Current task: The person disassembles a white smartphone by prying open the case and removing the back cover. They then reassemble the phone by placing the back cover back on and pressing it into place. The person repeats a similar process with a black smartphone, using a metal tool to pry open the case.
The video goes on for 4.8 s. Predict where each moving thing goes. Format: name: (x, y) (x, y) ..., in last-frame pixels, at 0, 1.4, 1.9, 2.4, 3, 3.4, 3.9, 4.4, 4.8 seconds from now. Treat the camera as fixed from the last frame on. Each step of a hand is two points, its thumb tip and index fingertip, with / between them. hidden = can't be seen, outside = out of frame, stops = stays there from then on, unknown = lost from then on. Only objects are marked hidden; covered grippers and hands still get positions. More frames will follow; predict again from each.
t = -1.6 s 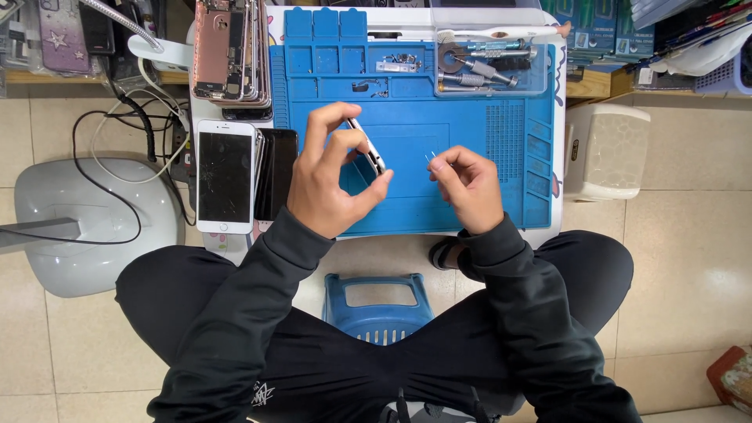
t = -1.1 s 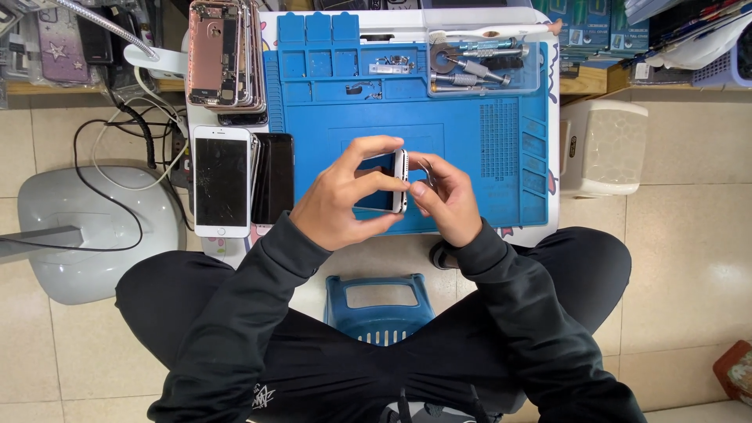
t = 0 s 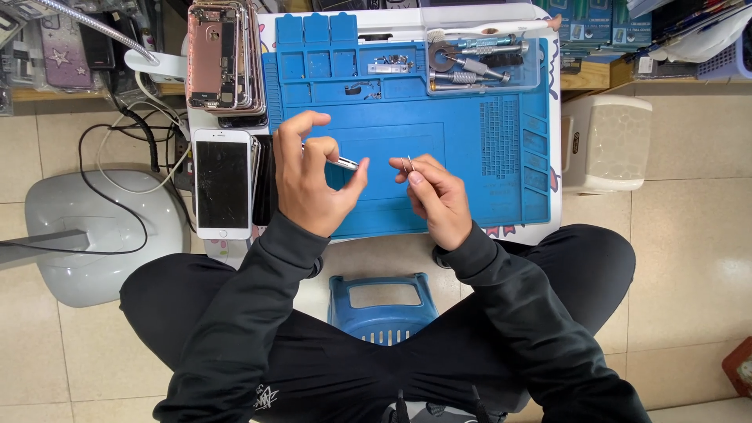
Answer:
white smartphone with silver back: (330, 161) (363, 169) (363, 167) (364, 169) (363, 171) (362, 167) (364, 166) (386, 179) (401, 177)
curved metal tweezers: (416, 174) (400, 197) (404, 197) (408, 203) (401, 203) (405, 202) (416, 202) (434, 182) (468, 154)
left hand: (362, 157)/(331, 167) (374, 178)/(360, 175) (376, 181)/(366, 176) (377, 179)/(368, 178) (378, 186)/(370, 186) (380, 184)/(370, 182) (376, 185)/(370, 180) (388, 206)/(385, 187) (408, 204)/(391, 216)
right hand: (415, 175)/(395, 164) (394, 193)/(385, 173) (393, 194)/(383, 177) (393, 194)/(383, 177) (395, 195)/(378, 179) (389, 195)/(384, 183) (394, 193)/(397, 180) (407, 171)/(402, 163) (445, 138)/(442, 155)

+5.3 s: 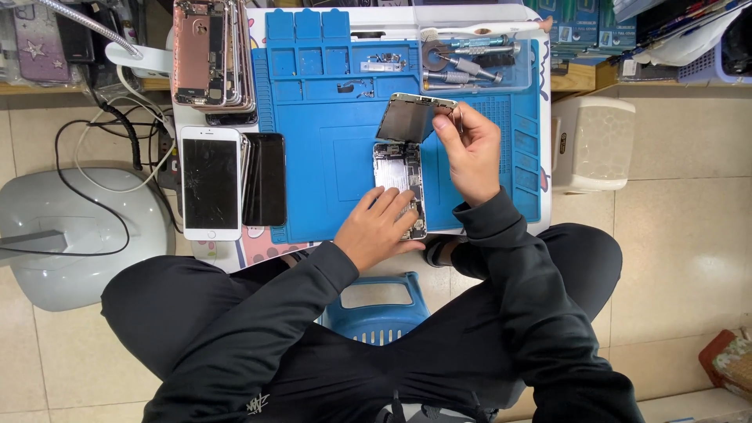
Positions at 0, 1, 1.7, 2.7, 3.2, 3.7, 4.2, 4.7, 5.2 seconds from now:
curved metal tweezers: (462, 127) (474, 132) (489, 144) stops
black phone battery: hidden outside outside outside outside (449, 176) (388, 179) stops
left hand: (422, 243)/(409, 216) (385, 127)/(393, 125) (376, 138)/(384, 125) (372, 138)/(384, 124) (378, 138)/(386, 124) (376, 130)/(381, 127) (376, 129)/(373, 134) (377, 129)/(376, 131) (377, 127)/(380, 125)
right hand: (438, 115)/(431, 122) (441, 140)/(447, 99) outside (468, 4)/outside outside (448, 205)/(463, 188) (403, 200)/(404, 186) (400, 196)/(400, 180) (396, 197)/(395, 181)

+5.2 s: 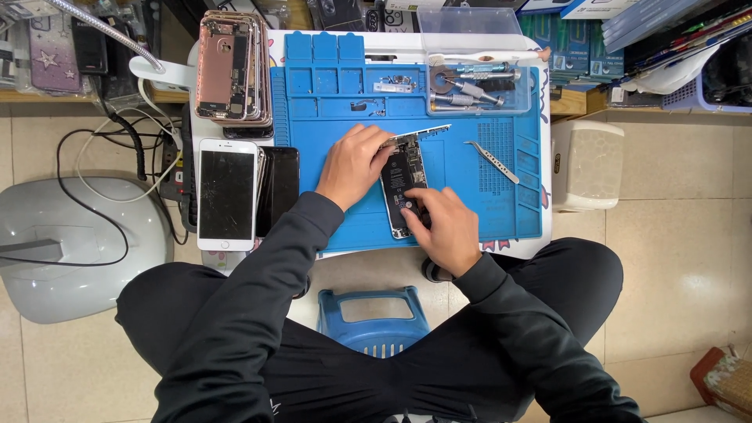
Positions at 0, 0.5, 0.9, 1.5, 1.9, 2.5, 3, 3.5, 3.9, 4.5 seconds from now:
right hand: (408, 211)/(408, 196) (438, 186)/(432, 185) (426, 195)/(431, 191) (421, 197)/(431, 190) (423, 196)/(427, 193) (428, 191)/(427, 191) (429, 197)/(432, 191) (432, 195)/(431, 192) (429, 196)/(433, 191) (427, 200)/(433, 196)

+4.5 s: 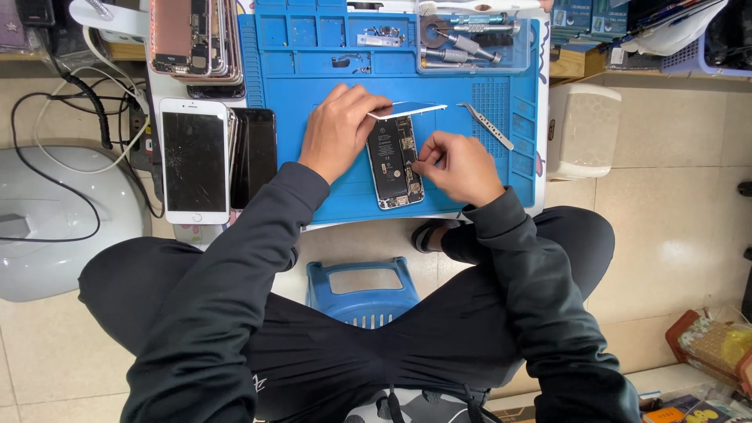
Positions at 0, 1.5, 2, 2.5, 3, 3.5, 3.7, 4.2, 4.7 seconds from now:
white smartphone with silver back: (396, 160) (399, 152) (396, 155) (394, 155) (419, 127) (404, 152) (399, 153) (399, 155) (412, 153)
left hand: (376, 108)/(387, 107) (365, 122)/(385, 116) (381, 135)/(381, 118) (369, 135)/(377, 124) (377, 120)/(387, 110) (379, 158)/(387, 154) (381, 157)/(384, 152) (388, 160)/(396, 154) (392, 161)/(400, 144)
right hand: (417, 167)/(423, 163) (408, 195)/(392, 182) (404, 204)/(393, 190) (404, 204)/(393, 190) (466, 146)/(455, 133) (432, 155)/(428, 146) (420, 157)/(417, 152) (412, 161)/(411, 157) (433, 159)/(431, 154)

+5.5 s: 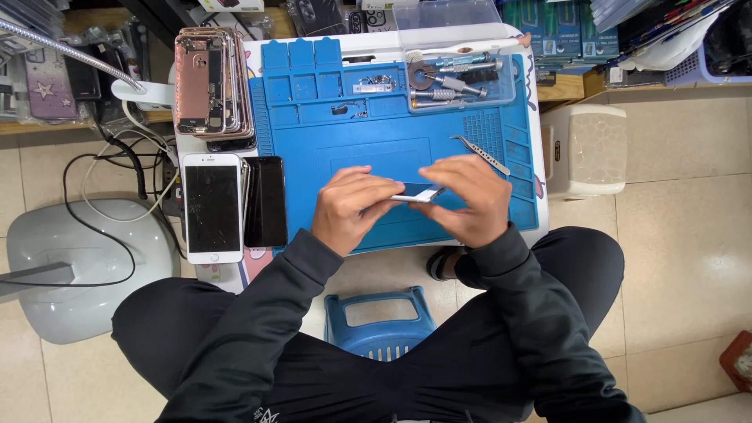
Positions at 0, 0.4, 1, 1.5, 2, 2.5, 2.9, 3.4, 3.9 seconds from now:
white smartphone with silver back: (405, 195) (419, 202) (408, 187) (402, 193) (399, 188) (401, 195) (390, 200) (391, 202) (385, 196)
left hand: (397, 197)/(403, 191) (417, 216)/(421, 198) (384, 191)/(390, 187) (391, 195)/(391, 195) (380, 187)/(378, 188) (387, 195)/(390, 192) (393, 195)/(392, 173) (394, 195)/(396, 173) (409, 221)/(387, 149)
right hand: (414, 197)/(419, 177) (416, 206)/(418, 204) (427, 191)/(424, 184) (413, 199)/(409, 196) (420, 191)/(419, 184) (414, 201)/(413, 199) (418, 195)/(431, 204) (417, 196)/(428, 202) (414, 185)/(415, 195)

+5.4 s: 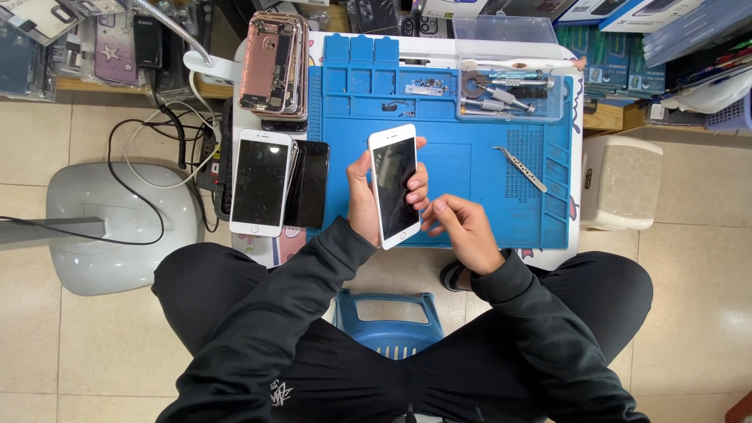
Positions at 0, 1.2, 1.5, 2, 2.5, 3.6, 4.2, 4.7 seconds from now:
white smartphone with silver back: (396, 186) (272, 67) (267, 55) (273, 61) stops
black smartphone: (308, 184) (308, 184) (308, 184) (308, 184) (314, 183) (413, 186) (431, 198) (430, 198)
left hand: (363, 150)/(426, 138) (214, 83)/(221, 68) (285, 90)/(290, 84) (319, 102)/(324, 96) (228, 71)/(241, 73) (370, 200)/(383, 171) (417, 215)/(423, 175) (418, 222)/(435, 173)
right hand: (433, 202)/(421, 218) (305, 107)/(315, 138) (304, 114)/(318, 123) (335, 161)/(344, 155) (295, 233)/(300, 151) (390, 221)/(422, 169) (448, 221)/(452, 183) (444, 217)/(444, 173)

